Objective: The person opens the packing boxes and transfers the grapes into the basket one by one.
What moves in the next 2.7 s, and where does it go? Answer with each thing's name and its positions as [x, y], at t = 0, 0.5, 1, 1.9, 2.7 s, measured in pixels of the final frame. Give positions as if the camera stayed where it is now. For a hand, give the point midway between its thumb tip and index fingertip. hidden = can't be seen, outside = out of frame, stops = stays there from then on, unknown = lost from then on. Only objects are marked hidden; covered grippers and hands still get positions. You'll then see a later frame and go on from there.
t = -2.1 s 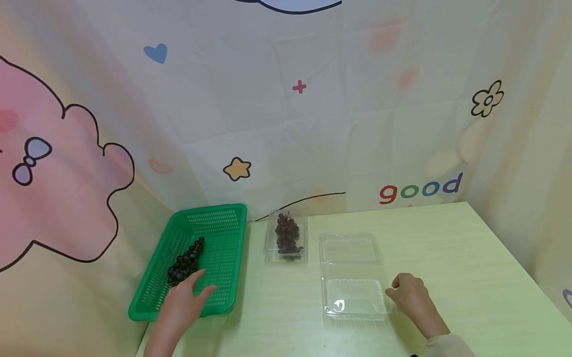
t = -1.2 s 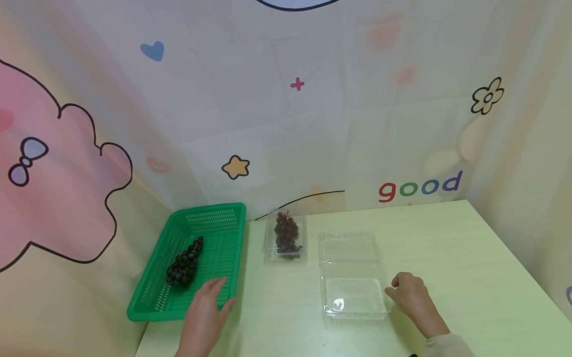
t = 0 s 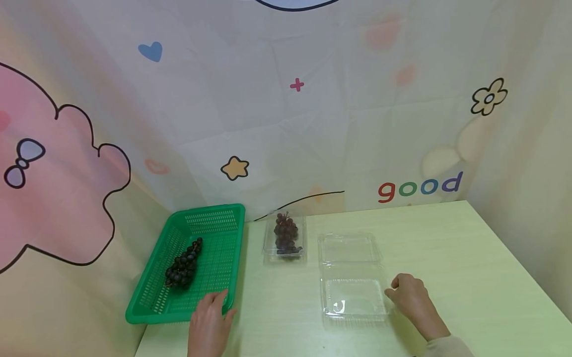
right hand: [386, 282] [386, 282] [386, 283] [386, 282] [396, 277]

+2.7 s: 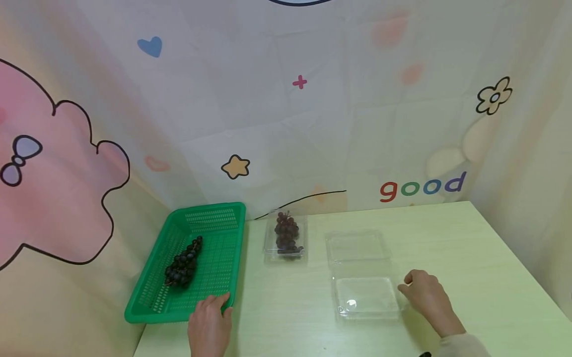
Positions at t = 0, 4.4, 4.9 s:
empty clear plastic clamshell box: [362, 275] hidden [446, 247]

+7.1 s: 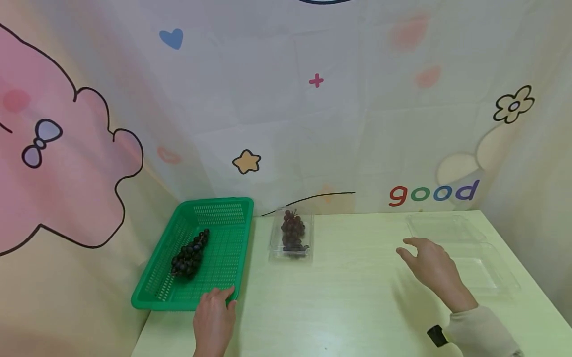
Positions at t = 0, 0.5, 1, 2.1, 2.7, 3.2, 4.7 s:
right hand: [395, 242] [376, 244] [358, 246] [331, 248] [324, 248] [321, 244] [314, 239]

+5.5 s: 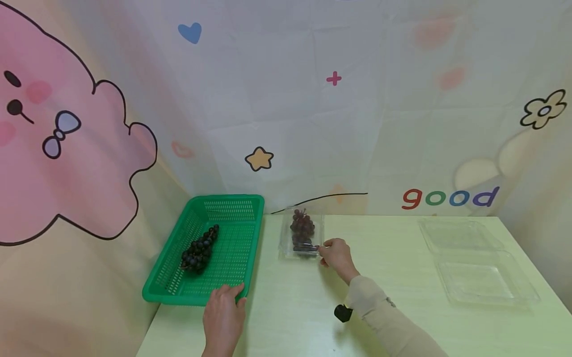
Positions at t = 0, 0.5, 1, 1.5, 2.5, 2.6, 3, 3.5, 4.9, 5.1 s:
clear plastic box of red grapes: [302, 235] [304, 237] [306, 241] [310, 244] [319, 250] [320, 251] [323, 253] [329, 257] [342, 269] [344, 270]
right hand: [321, 242] [323, 249] [327, 253] [331, 257] [340, 264] [341, 264] [345, 267] [350, 270] [366, 284] [368, 286]

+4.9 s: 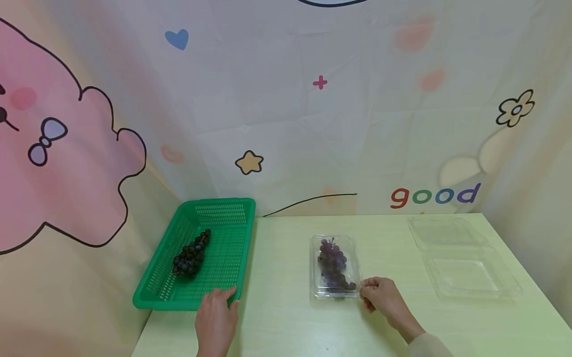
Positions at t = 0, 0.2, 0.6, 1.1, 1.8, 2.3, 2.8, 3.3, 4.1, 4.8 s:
left hand: [244, 288] [244, 288] [244, 289] [244, 289] [244, 288] [251, 282] [273, 283] [294, 283] [315, 287] [321, 291]

